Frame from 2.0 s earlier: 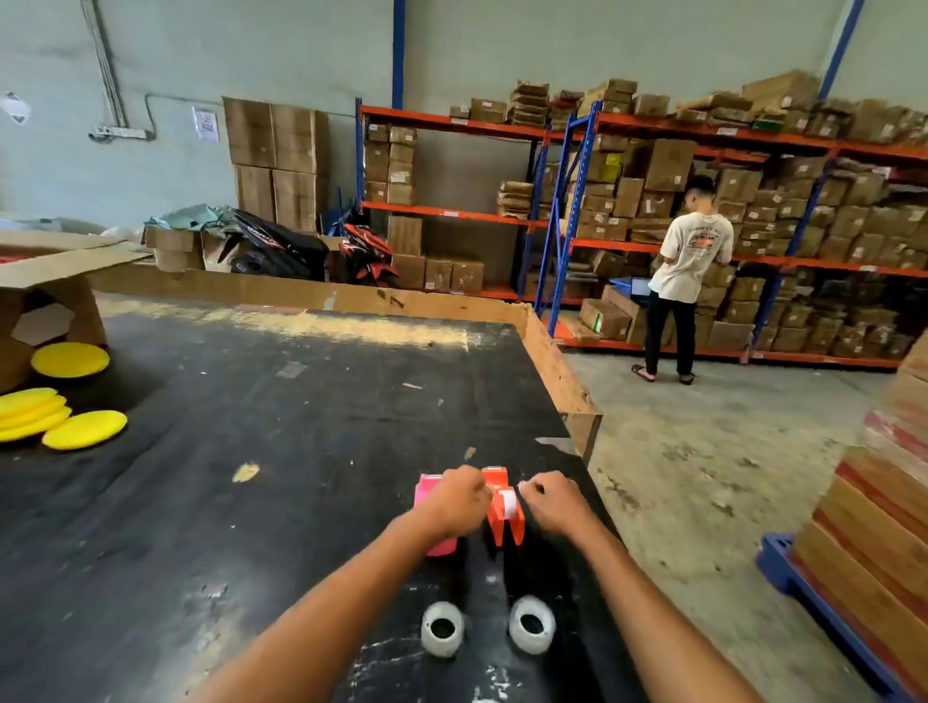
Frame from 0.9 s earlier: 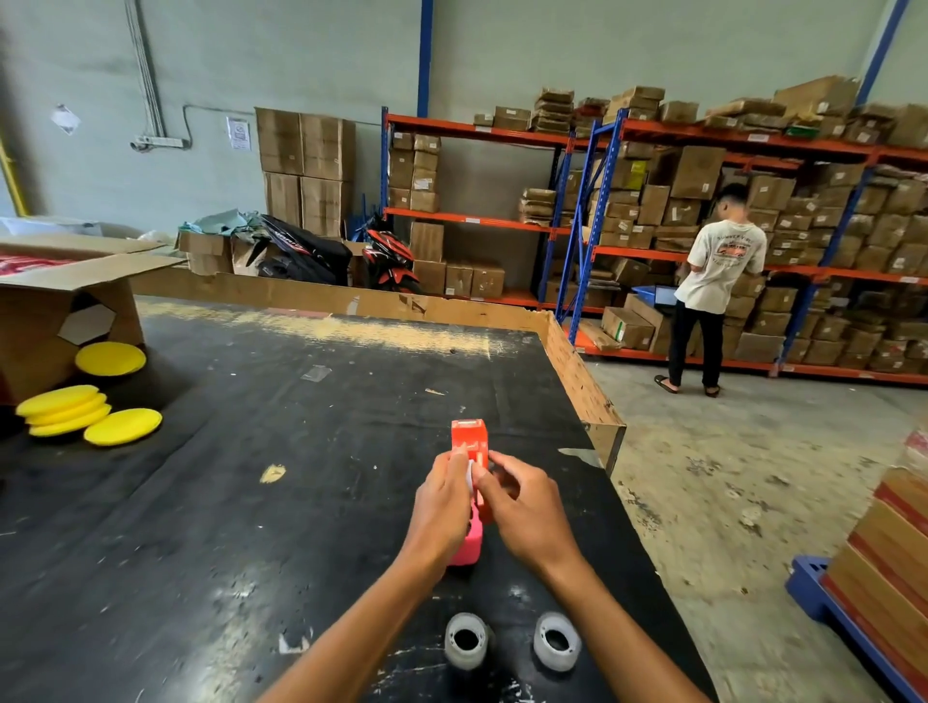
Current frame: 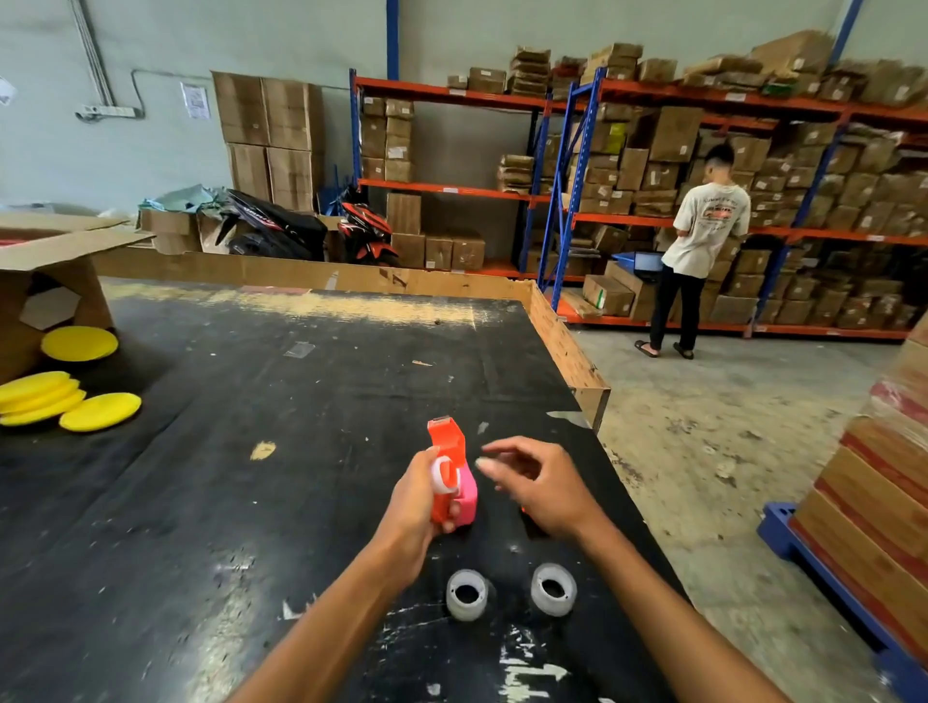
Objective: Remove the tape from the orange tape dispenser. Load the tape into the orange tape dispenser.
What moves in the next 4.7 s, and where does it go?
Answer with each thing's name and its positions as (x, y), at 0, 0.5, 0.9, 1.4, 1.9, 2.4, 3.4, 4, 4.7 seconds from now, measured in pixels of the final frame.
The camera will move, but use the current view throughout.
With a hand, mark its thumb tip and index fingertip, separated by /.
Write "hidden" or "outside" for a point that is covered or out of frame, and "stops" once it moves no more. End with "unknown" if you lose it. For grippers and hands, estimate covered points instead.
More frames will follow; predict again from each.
orange tape dispenser body: (447, 464) (477, 468) (484, 481) (481, 482) (457, 472) (435, 471) (442, 474) (444, 478) (449, 482)
orange dispenser side cover: (534, 472) (537, 501) (537, 501) (537, 501) (537, 501) (537, 501) (469, 467) (466, 478) (472, 481)
thin white tape roll: (444, 475) (521, 495) (603, 592) stops
clear tape roll: (552, 588) (552, 588) (552, 588) (531, 548) (479, 482) (439, 477) (446, 485) (446, 492) (453, 497)
left hand: (446, 452)/(463, 467) (469, 450)/(483, 488) (474, 461)/(493, 495) (472, 459)/(498, 482) (456, 445)/(469, 472) (432, 451)/(461, 476) (438, 460)/(460, 472) (436, 462)/(458, 480) (442, 465)/(467, 485)
right hand: (478, 465)/(480, 458) (515, 496)/(518, 486) (594, 599)/(594, 571) (530, 568)/(518, 516) (488, 512)/(475, 447) (501, 443)/(501, 428) (464, 473)/(462, 447) (457, 482)/(456, 456) (462, 490)/(461, 462)

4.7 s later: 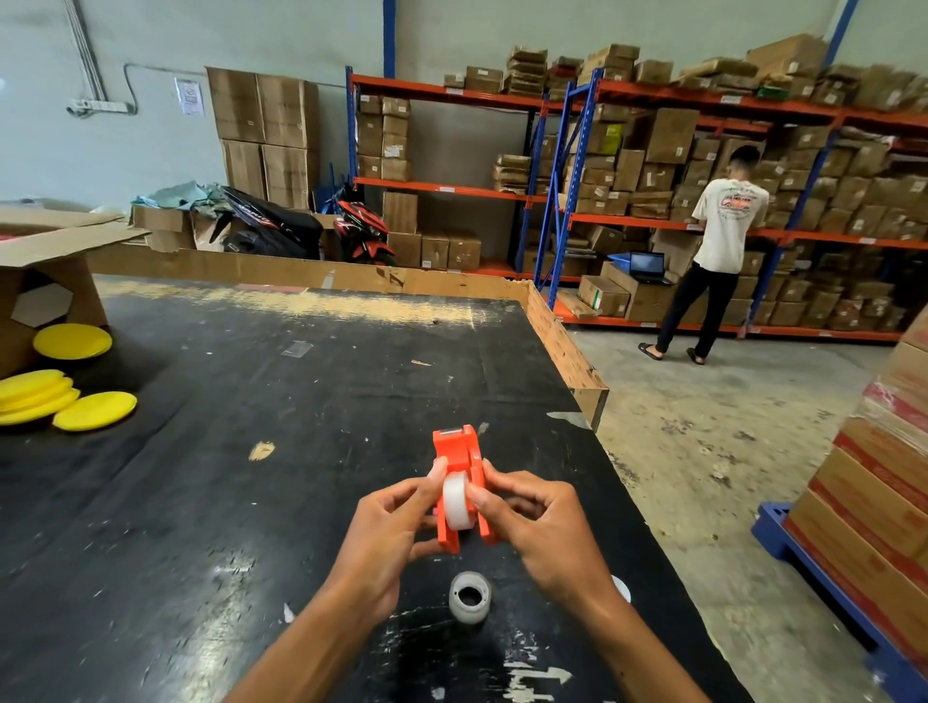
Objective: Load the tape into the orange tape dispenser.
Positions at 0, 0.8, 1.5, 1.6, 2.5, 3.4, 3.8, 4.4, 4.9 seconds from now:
orange tape dispenser body: (454, 484) (447, 473) (443, 463) (445, 458) (522, 476) (525, 494) (534, 504) (523, 500) (542, 473)
orange dispenser side cover: (478, 484) (468, 474) (459, 465) (458, 462) (540, 480) (541, 503) (551, 512) (538, 505) (557, 478)
clear tape roll: (458, 500) (445, 489) (440, 478) (436, 473) (525, 486) (527, 510) (532, 521) (522, 507) (546, 478)
left hand: (447, 467)/(471, 487) (441, 460)/(467, 479) (434, 449)/(463, 465) (433, 444)/(464, 465) (510, 477)/(515, 462) (512, 495)/(521, 474) (525, 498)/(537, 478) (507, 492)/(521, 484) (529, 472)/(549, 482)
right hand: (468, 492)/(466, 464) (463, 476)/(448, 464) (456, 476)/(450, 452) (453, 472)/(462, 428) (535, 476)/(527, 442) (536, 432)/(536, 434) (533, 442)/(531, 447) (556, 441)/(539, 457) (564, 466)/(546, 474)

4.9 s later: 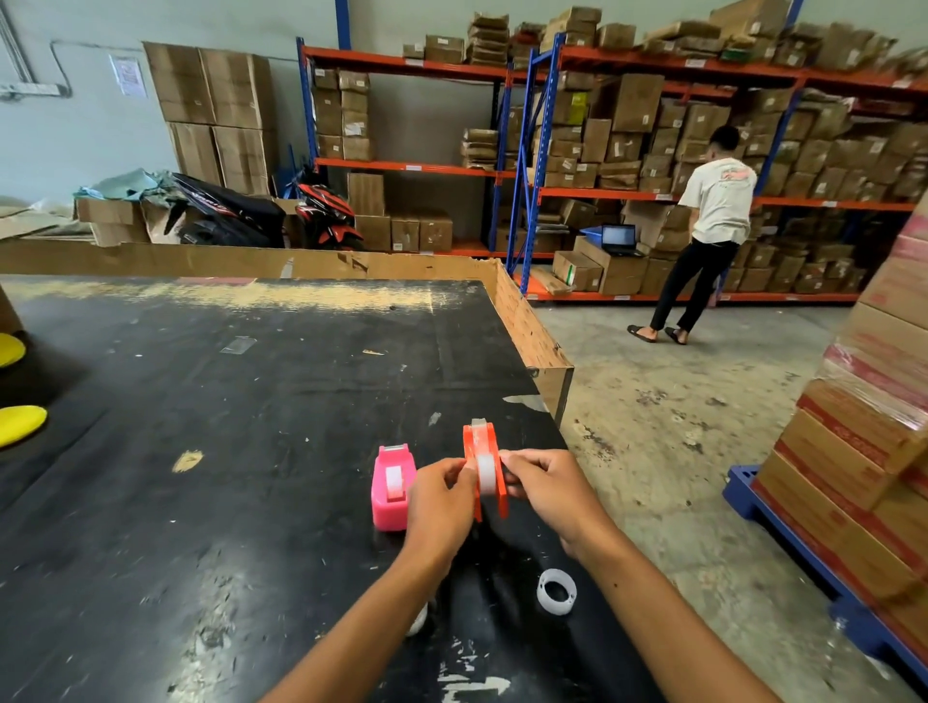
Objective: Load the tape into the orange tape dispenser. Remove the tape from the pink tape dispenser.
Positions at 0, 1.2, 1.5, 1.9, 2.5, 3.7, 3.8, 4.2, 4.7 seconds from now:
pink tape dispenser: (392, 488) (392, 488) (357, 485) (334, 482) (342, 480) (329, 487) stops
thin white tape roll: (394, 481) (394, 481) (384, 477) (373, 475) (375, 457) (366, 480) (366, 487) (373, 514) (450, 598)
small clear plastic spindle: hidden hidden hidden hidden (379, 456) (362, 482) (361, 489) (362, 519) (350, 544)
left hand: (470, 466)/(492, 475) (361, 472)/(379, 474) (367, 475)/(382, 492) (369, 483)/(359, 476) (347, 482)/(353, 472) (359, 471)/(373, 482) (358, 480)/(375, 492) (364, 505)/(377, 517) (347, 531)/(357, 528)
right hand: (505, 458)/(485, 469) (427, 469)/(427, 495) (399, 498)/(395, 486) (374, 495)/(374, 463) (367, 471)/(383, 445) (359, 489)/(357, 470) (356, 498)/(356, 476) (357, 530)/(370, 519) (439, 624)/(453, 596)

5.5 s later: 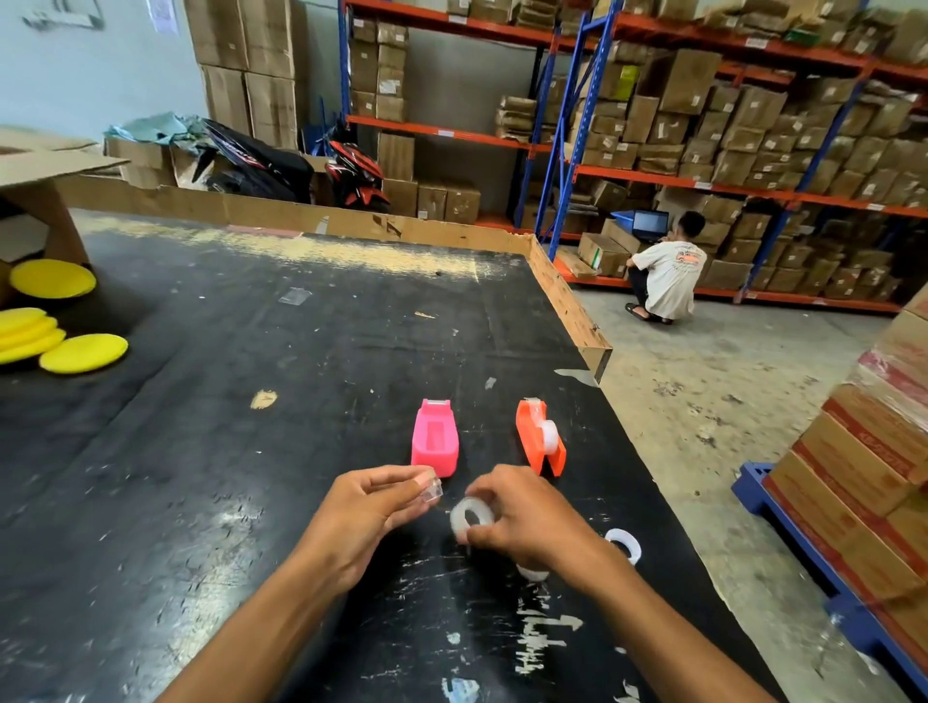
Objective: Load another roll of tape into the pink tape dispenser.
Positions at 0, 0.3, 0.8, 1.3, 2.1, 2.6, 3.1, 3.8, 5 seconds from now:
clear tape roll: (471, 519) (447, 471) (445, 462) (442, 460) (448, 430) (448, 412) (433, 425) stops
small clear plastic spindle: (431, 490) (431, 476) (433, 462) (432, 461) (442, 429) (447, 413) hidden hidden hidden
left hand: (428, 481)/(436, 473) (429, 471)/(433, 464) (432, 456)/(440, 449) (429, 460)/(446, 446) (448, 427)/(444, 431) (416, 429)/(424, 419) stops
right hand: (460, 531)/(467, 507) (448, 494)/(443, 444) (445, 486)/(436, 432) (440, 483)/(434, 434) (437, 439)/(438, 433) (441, 419)/(445, 400) (427, 424)/(434, 418) (431, 417)/(437, 416) (429, 410)/(420, 404)

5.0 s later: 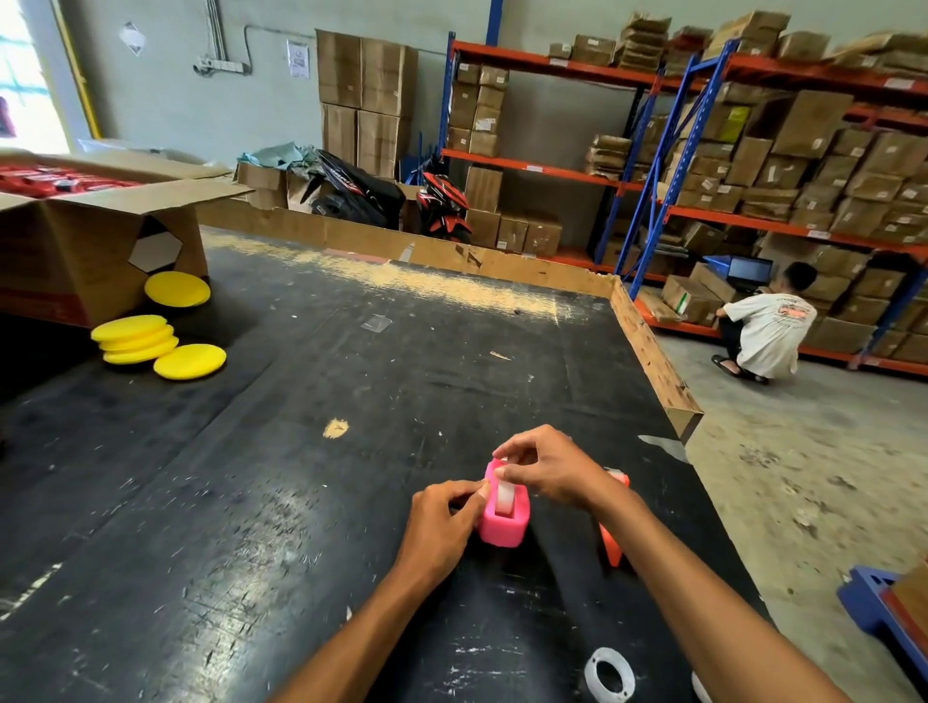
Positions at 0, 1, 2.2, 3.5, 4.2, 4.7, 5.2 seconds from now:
left hand: (486, 487)/(495, 478) (484, 488)/(491, 475) (503, 499)/(493, 477) (508, 503)/(496, 479) (499, 490)/(494, 474) stops
right hand: (501, 471)/(492, 461) (505, 467)/(503, 468) (515, 469)/(501, 464) (511, 473)/(502, 468) (514, 476)/(507, 472) (512, 473)/(506, 459) (516, 450)/(511, 438)

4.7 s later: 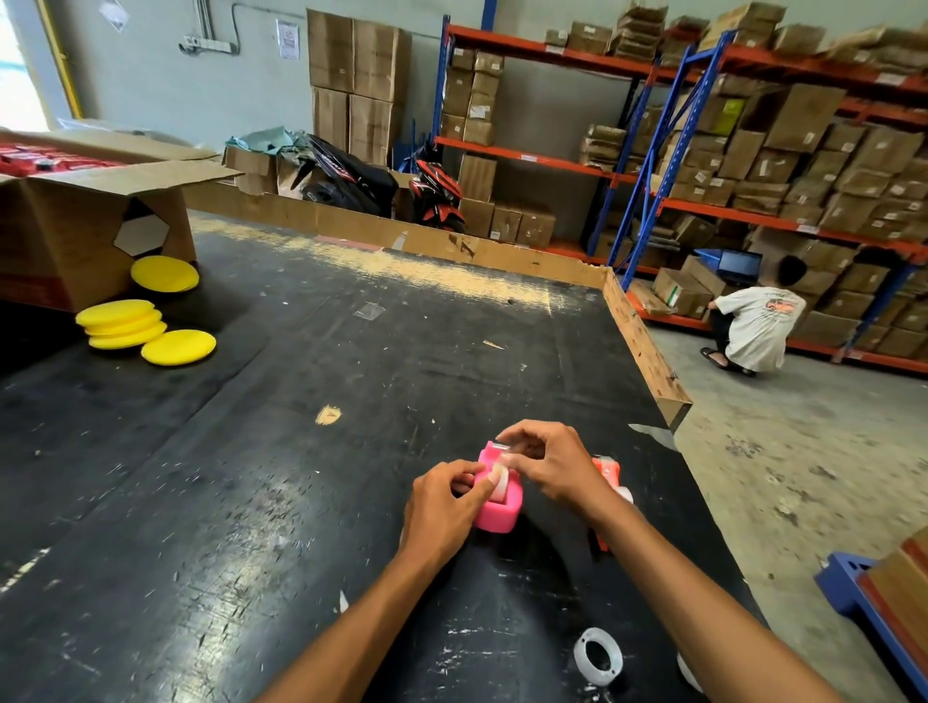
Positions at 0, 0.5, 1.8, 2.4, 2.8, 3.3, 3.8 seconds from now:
pink tape dispenser: (497, 490) (498, 489) (498, 490) (516, 494) (534, 499) (543, 502) (543, 502)
thin white tape roll: (597, 655) (597, 655) (597, 655) (597, 655) (597, 655) (597, 655) (584, 637)
clear tape roll: (499, 481) (499, 482) (499, 482) (516, 485) (535, 491) (541, 495) (541, 495)
left hand: (496, 473)/(487, 465) (493, 475)/(485, 463) (495, 476)/(487, 466) (526, 513)/(511, 472) (556, 519)/(534, 485) (620, 604)/(603, 562) (617, 669)/(603, 621)
right hand: (505, 460)/(499, 446) (508, 437)/(504, 426) (498, 447)/(501, 453) (531, 475)/(538, 466) (549, 488)/(540, 494) (654, 562)/(651, 561) (671, 667)/(679, 637)

